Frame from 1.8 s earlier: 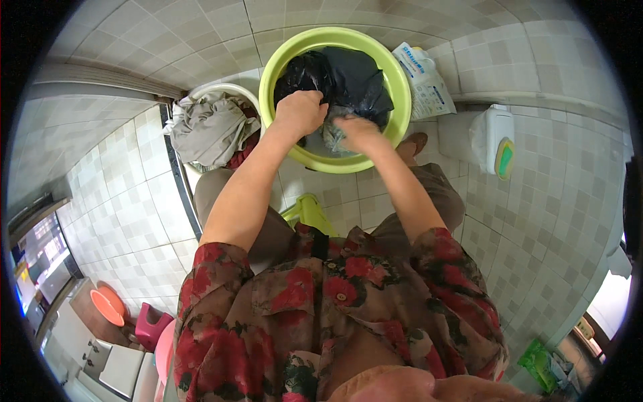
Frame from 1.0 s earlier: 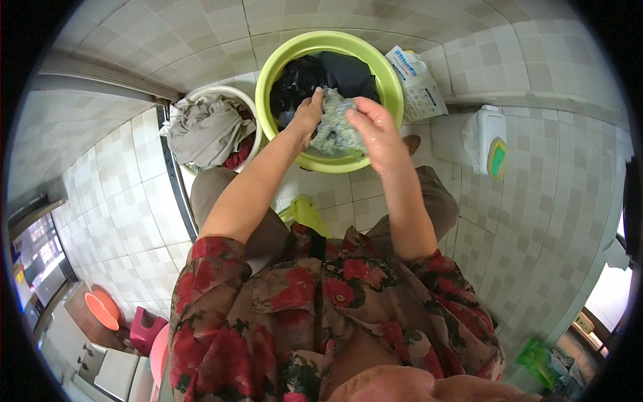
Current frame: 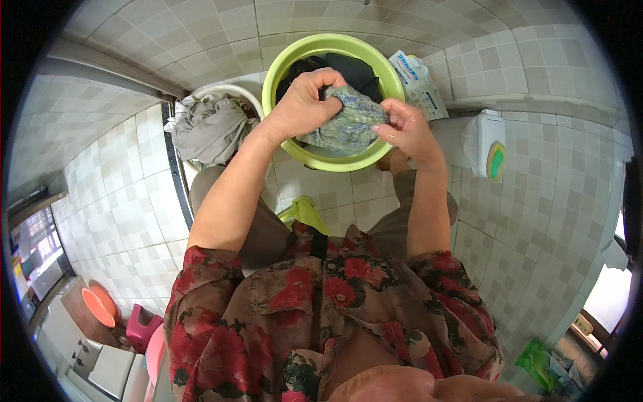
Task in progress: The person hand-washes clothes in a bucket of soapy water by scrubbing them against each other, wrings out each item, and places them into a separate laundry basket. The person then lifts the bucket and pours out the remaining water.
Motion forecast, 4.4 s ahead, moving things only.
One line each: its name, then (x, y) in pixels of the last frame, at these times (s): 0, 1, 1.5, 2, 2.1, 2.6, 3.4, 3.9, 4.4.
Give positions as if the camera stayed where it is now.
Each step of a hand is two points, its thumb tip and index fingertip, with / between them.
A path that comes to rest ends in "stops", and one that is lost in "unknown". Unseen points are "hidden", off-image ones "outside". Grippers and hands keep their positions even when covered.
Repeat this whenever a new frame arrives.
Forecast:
green patterned garment: (347, 121) (336, 137) (354, 100) (368, 97) (368, 104) (370, 101) (376, 97) (243, 71) (217, 119)
right hand: (376, 129)/(378, 118) (343, 129)/(344, 125) (373, 103)/(369, 88) (396, 79)/(367, 73) (398, 83)/(367, 74) (381, 77)/(372, 75) (397, 87)/(387, 84) (274, 75)/(286, 54) (344, 119)/(346, 108)

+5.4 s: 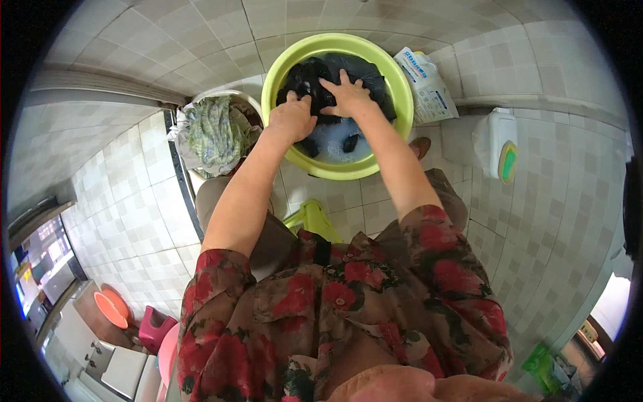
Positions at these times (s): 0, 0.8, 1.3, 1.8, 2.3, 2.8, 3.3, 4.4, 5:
black garment: (311, 85) (329, 98) (342, 104) (329, 111) (331, 117) (331, 111) (333, 110) (311, 100) (331, 111)
left hand: (313, 117)/(306, 103) (328, 137)/(319, 126) (327, 129)/(317, 121) (320, 132)/(326, 118) (328, 140)/(326, 120) (328, 138)/(330, 116) (320, 135)/(317, 118) (273, 52)/(285, 51) (317, 123)/(324, 101)
right hand: (327, 109)/(323, 81) (352, 106)/(354, 105) (345, 116)/(344, 123) (353, 142)/(353, 123) (344, 138)/(326, 110) (340, 128)/(342, 118) (347, 129)/(359, 135) (374, 129)/(382, 117) (341, 129)/(347, 112)

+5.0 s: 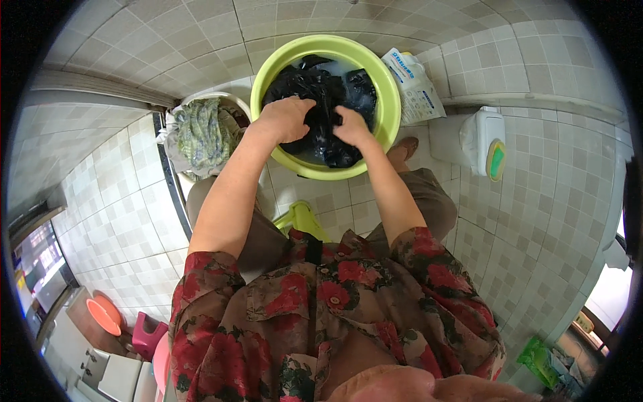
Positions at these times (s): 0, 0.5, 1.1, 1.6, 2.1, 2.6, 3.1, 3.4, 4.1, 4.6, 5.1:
black garment: (318, 113) (320, 119) (323, 114) (324, 116) (361, 88) (326, 90) (308, 87) (303, 89) (341, 89) (357, 101) (373, 103)
left hand: (304, 124)/(310, 102) (301, 128)/(299, 111) (308, 145)/(327, 122) (309, 151)/(323, 143) (336, 117)/(320, 110) (314, 75)/(316, 70) (281, 65)/(293, 62) (259, 55)/(263, 56) (262, 63)/(265, 48) (288, 79)/(273, 62) (337, 102)/(338, 107)
right hand: (327, 130)/(333, 113) (338, 106)/(345, 95) (325, 153)/(327, 142) (347, 118)/(351, 101) (420, 66)/(414, 54) (346, 79)/(342, 54) (351, 107)/(351, 84) (372, 107)/(373, 109) (443, 61)/(440, 73) (429, 70)/(417, 65) (419, 87)/(406, 80)

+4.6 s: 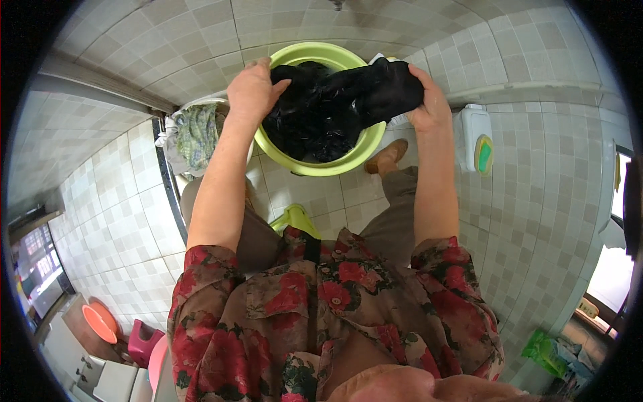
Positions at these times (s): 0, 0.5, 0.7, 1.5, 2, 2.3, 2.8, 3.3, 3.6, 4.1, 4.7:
black garment: (347, 98) (361, 99) (350, 106) (388, 104) (346, 129) (335, 137) (333, 143) (347, 118) (336, 115) (324, 125) (366, 115)
left hand: (284, 80)/(270, 66) (328, 102)/(330, 107) (350, 100)/(355, 97) (333, 132)/(336, 113) (348, 140)/(337, 134) (335, 101)/(325, 104) (316, 113)/(317, 112) (297, 54)/(310, 47) (281, 71)/(285, 62) (289, 113)/(288, 100) (355, 107)/(368, 90)
right hand: (411, 67)/(400, 64) (399, 78)/(388, 74) (373, 98)/(360, 90) (463, 100)/(452, 80) (349, 145)/(359, 126) (330, 180)/(324, 165) (341, 194)/(332, 174) (409, 124)/(402, 121) (380, 124)/(381, 115) (346, 156)/(352, 141) (380, 131)/(400, 91)

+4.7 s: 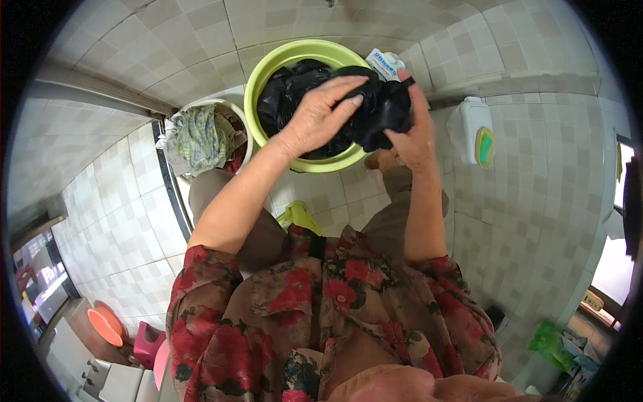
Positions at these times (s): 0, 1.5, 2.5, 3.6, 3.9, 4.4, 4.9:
black garment: (364, 109) (321, 122) (348, 93) (326, 109) (335, 97) (337, 94) (364, 76)
left hand: (353, 101)/(366, 83) (298, 132)/(298, 116) (305, 120)/(297, 90) (313, 96)/(304, 91) (351, 105)/(343, 95) (309, 80)/(293, 75) (297, 60)/(324, 76)
right hand: (379, 124)/(397, 83) (317, 129)/(319, 119) (374, 85)/(379, 72) (340, 120)/(354, 105) (335, 126)/(363, 83) (347, 82)/(359, 74) (379, 96)/(394, 63)

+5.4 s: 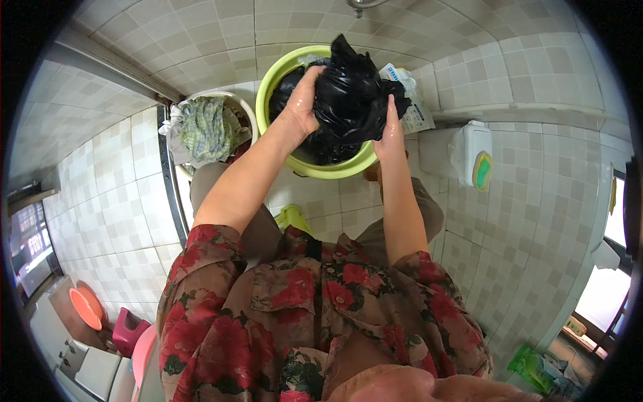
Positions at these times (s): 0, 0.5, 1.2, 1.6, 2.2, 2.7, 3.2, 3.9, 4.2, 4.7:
black garment: (354, 96) (369, 113) (371, 117) (367, 122) (334, 71) (202, 113) (211, 127) (213, 124) (208, 127) (210, 129)
dark grey garment: hidden hidden (304, 97) (304, 97) (304, 97) (304, 97) (304, 97) (310, 106) (313, 111) (328, 115)
left hand: (328, 66)/(352, 73) (350, 86)/(360, 96) (347, 109)/(349, 97) (348, 115)/(347, 111) (298, 57)/(314, 65) (167, 109)/(180, 115) (206, 136)/(177, 130) (221, 144)/(199, 117) (194, 123)/(175, 110) (320, 116)/(312, 106)
right hand: (391, 100)/(374, 95) (407, 100)/(390, 85) (388, 80)/(372, 77) (376, 80)/(361, 81) (387, 48)/(369, 49) (239, 90)/(258, 89) (287, 123)/(289, 112) (323, 148)/(322, 134) (342, 130)/(340, 126) (362, 130)/(363, 119)

